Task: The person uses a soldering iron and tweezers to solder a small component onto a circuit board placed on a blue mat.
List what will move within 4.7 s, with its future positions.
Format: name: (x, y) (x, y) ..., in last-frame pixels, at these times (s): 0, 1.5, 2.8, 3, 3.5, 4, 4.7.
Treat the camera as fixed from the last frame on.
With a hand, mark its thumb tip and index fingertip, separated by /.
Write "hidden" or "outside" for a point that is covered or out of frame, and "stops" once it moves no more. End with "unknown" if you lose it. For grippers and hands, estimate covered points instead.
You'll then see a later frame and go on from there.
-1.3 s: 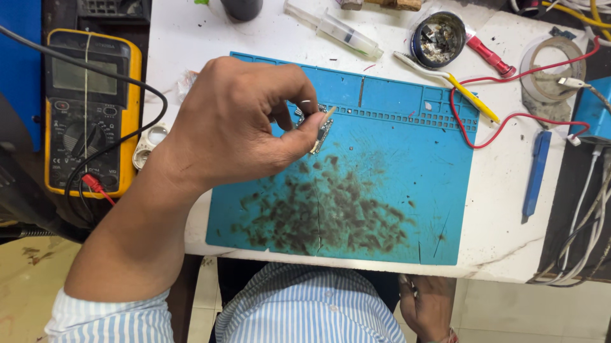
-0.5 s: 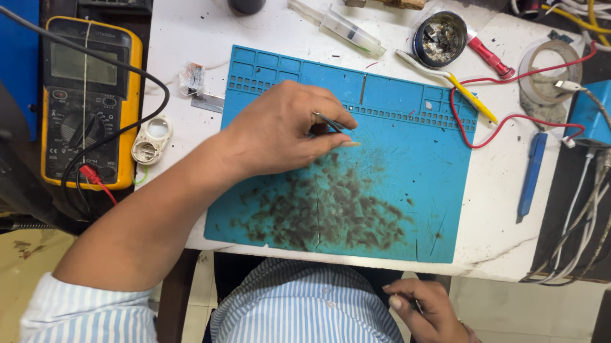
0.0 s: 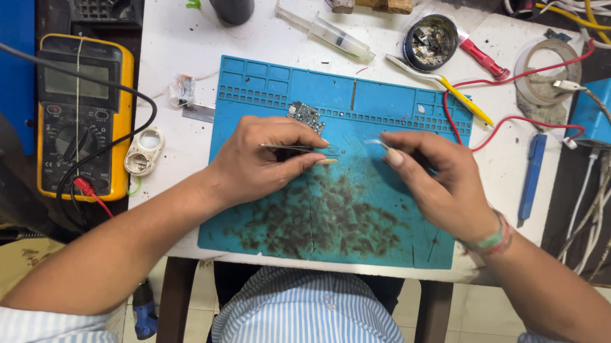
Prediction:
curved-tip metal tweezers: (393, 150) (375, 156) (368, 159) stops
right hand: (397, 161)/(389, 143) (372, 161)/(374, 151) (371, 166)/(369, 155) stops

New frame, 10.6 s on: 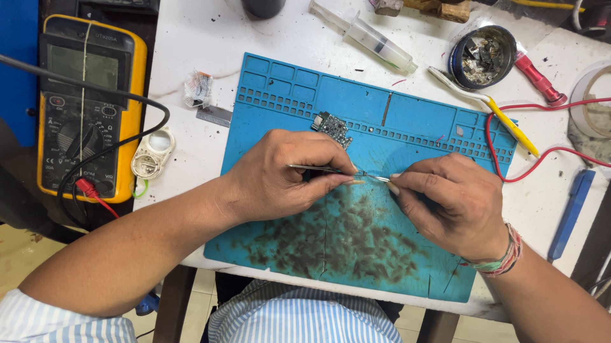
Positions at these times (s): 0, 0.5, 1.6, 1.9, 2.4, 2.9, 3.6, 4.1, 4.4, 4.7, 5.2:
straight metal tweezers: (324, 169) (323, 169) (322, 169) (322, 169) (341, 209) (346, 216) (341, 192) (340, 180) (315, 157) (314, 167) (324, 175)
curved-tip metal tweezers: (395, 182) (393, 180) (396, 181) (426, 172) (444, 167) (436, 167) (453, 169) (415, 196) (441, 173) (433, 173) (426, 177)
left hand: (350, 183)/(348, 177) (351, 183)/(348, 177) (350, 185)/(350, 175) (353, 185)/(357, 171) (351, 211)/(375, 208) (353, 222)/(378, 220) (352, 204)/(375, 190) (353, 193)/(374, 182) (321, 168)/(345, 154) (332, 177)/(345, 163) (342, 186)/(352, 172)
right hand: (398, 189)/(398, 179) (396, 192)/(396, 180) (398, 189)/(399, 178) (417, 177)/(427, 159) (413, 193)/(411, 163) (410, 191)/(407, 166) (425, 180)/(437, 160) (410, 193)/(416, 180) (424, 174)/(435, 157) (414, 178)/(429, 159) (410, 182)/(423, 163)

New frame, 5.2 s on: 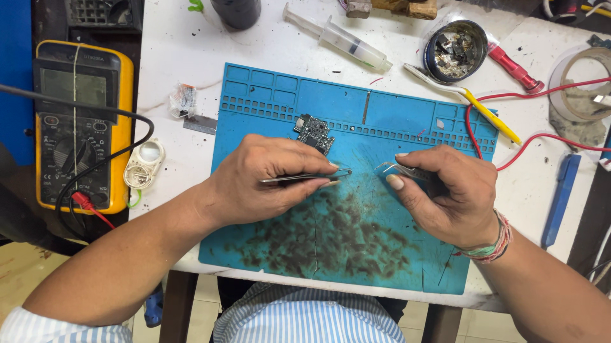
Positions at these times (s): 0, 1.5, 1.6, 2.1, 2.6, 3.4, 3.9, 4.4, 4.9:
curved-tip metal tweezers: (409, 171) (409, 172) (408, 171) (391, 173) (379, 176) stops
right hand: (394, 178)/(404, 158) (399, 179)/(405, 161) (400, 178)/(404, 160) (385, 180)/(383, 162) (378, 181)/(373, 169) stops

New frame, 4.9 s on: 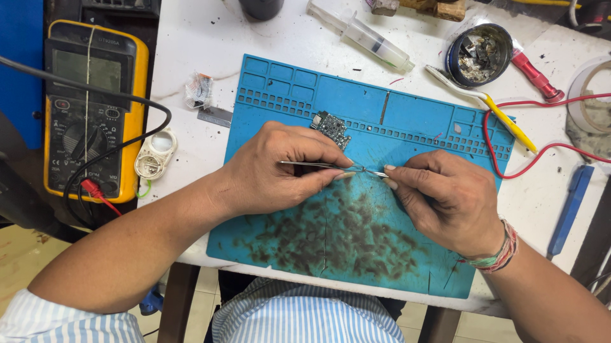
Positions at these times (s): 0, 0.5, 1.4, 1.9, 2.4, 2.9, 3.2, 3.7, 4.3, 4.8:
straight metal tweezers: (320, 165) (319, 164) (319, 164) (318, 165) (317, 165) (321, 170) (321, 180) (316, 164) (316, 162) (334, 164)
curved-tip metal tweezers: (394, 177) (395, 177) (394, 178) (399, 176) (396, 178) (400, 176) (400, 175) (387, 192) (386, 189) (409, 185)
tiny electronic component: (364, 169) (364, 169) (364, 169) (366, 168) (367, 170) (372, 166) (374, 164) (368, 184) (365, 182) (363, 180)
left hand: (339, 177)/(345, 169) (338, 177)/(346, 170) (338, 177)/(345, 170) (338, 179)/(344, 169) (339, 177)/(345, 167) (341, 181)/(347, 167) (339, 189)/(343, 173) (337, 173)/(340, 159) (338, 173)/(338, 161) (350, 174)/(356, 153)
right hand: (393, 182)/(391, 171) (394, 182)/(391, 171) (395, 182)/(392, 172) (397, 179)/(395, 169) (394, 183)/(392, 171) (396, 182)/(398, 166) (396, 184)/(399, 167) (395, 204)/(372, 179) (393, 200)/(386, 181) (413, 186)/(411, 172)

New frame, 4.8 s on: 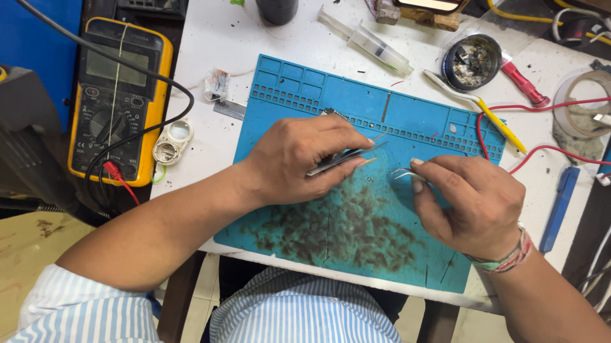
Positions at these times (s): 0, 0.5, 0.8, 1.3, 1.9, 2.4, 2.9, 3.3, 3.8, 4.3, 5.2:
straight metal tweezers: (344, 158) (421, 189) (412, 221) (412, 221) (445, 163) (448, 157) (448, 158) (448, 156) (503, 164) (459, 170) (452, 173)
curved-tip metal tweezers: (416, 176) (503, 177) (453, 173) (364, 152) (349, 167) (352, 173) (350, 173) (349, 173) (359, 159) stops
tiny electronic component: (368, 178) (368, 178) (368, 178) (368, 178) (368, 178) (368, 178) (367, 172) (366, 173) (373, 163) (379, 162) (381, 167)
left hand: (361, 163)/(368, 143) (399, 220)/(420, 204) (389, 269)/(398, 204) (360, 166)/(373, 145) (347, 181)/(349, 166) (350, 185)/(349, 171) (347, 185)/(346, 170) (346, 185)/(346, 170) (353, 168)/(353, 156) (357, 163)/(357, 154) (355, 166)/(349, 161)
right hand: (419, 178)/(418, 164) (492, 173)/(520, 170) (467, 184)/(495, 179) (437, 207)/(435, 171) (450, 173)/(457, 164) (451, 164)/(465, 155) (450, 164)/(464, 154) (445, 165)/(456, 144) (454, 158)/(463, 141) (428, 168)/(434, 158) (429, 167)/(430, 161)

